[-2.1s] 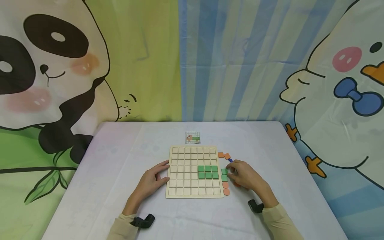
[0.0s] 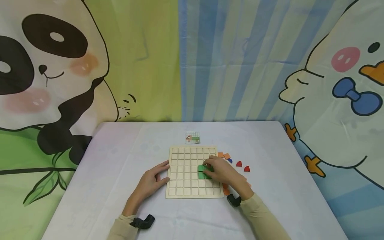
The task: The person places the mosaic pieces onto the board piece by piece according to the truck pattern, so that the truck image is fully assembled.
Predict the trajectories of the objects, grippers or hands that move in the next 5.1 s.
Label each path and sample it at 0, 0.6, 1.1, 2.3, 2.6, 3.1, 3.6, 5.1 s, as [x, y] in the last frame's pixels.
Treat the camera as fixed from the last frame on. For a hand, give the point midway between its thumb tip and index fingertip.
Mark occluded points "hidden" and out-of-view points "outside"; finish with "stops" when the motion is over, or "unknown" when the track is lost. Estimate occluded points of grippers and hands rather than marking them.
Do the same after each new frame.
green square tile: [206, 168] [196, 169] stops
green square tile: [224, 178] [224, 178] [224, 178] [224, 178] [224, 178] [224, 178] [225, 178] [213, 175]
right hand: [202, 171] [196, 171] [194, 171] [215, 173] [224, 177] [227, 180] [227, 181] [215, 178]

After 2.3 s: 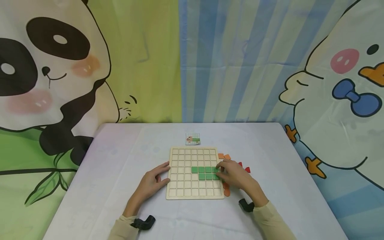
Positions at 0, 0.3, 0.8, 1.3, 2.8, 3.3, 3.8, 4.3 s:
green square tile: [225, 179] [225, 179] [225, 179] [225, 179] [214, 176] [204, 176] [197, 176] [195, 176]
right hand: [215, 174] [224, 178] [227, 181] [227, 181] [215, 179] [203, 179] [197, 179] [195, 179]

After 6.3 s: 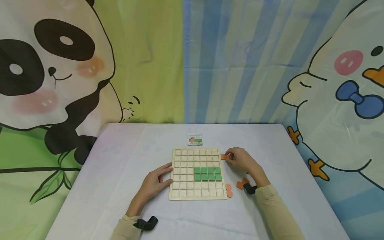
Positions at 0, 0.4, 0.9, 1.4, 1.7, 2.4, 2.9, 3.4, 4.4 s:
orange square tile: [223, 157] [224, 157] [224, 156] [225, 156] [222, 159] [204, 171] [196, 176] [193, 177] [191, 177]
right hand: [224, 159] [224, 158] [224, 157] [225, 158] [222, 161] [203, 173] [196, 178] [193, 179] [191, 179]

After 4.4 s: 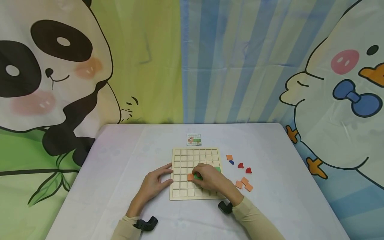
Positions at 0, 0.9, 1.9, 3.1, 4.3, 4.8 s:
orange square tile: [229, 157] [229, 157] [229, 157] [227, 157] [227, 156] [220, 160]
right hand: [191, 179] [208, 166] [230, 158] [225, 157] [226, 158] [219, 161]

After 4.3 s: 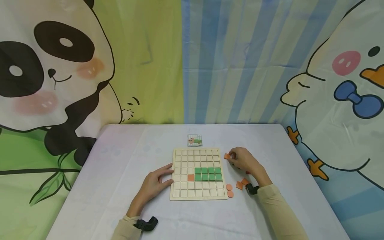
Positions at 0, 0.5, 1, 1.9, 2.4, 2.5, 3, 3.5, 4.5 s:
orange square tile: [227, 157] [220, 160] [207, 168] [187, 177] stops
right hand: [227, 158] [220, 162] [207, 169] [187, 178] [184, 179] [184, 180] [184, 179] [189, 179] [238, 185]

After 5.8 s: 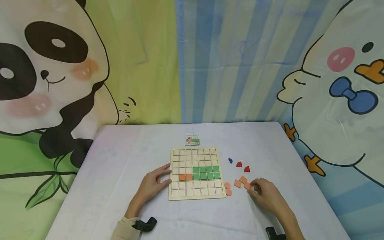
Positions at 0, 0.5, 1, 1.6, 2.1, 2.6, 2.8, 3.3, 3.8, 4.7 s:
orange square tile: [248, 186] [248, 186] [239, 183] [216, 183] [196, 181] [183, 177] [180, 177] [175, 177] stops
right hand: [249, 191] [249, 190] [240, 187] [217, 187] [197, 184] [184, 179] [180, 178] [176, 178] [175, 179] [194, 177]

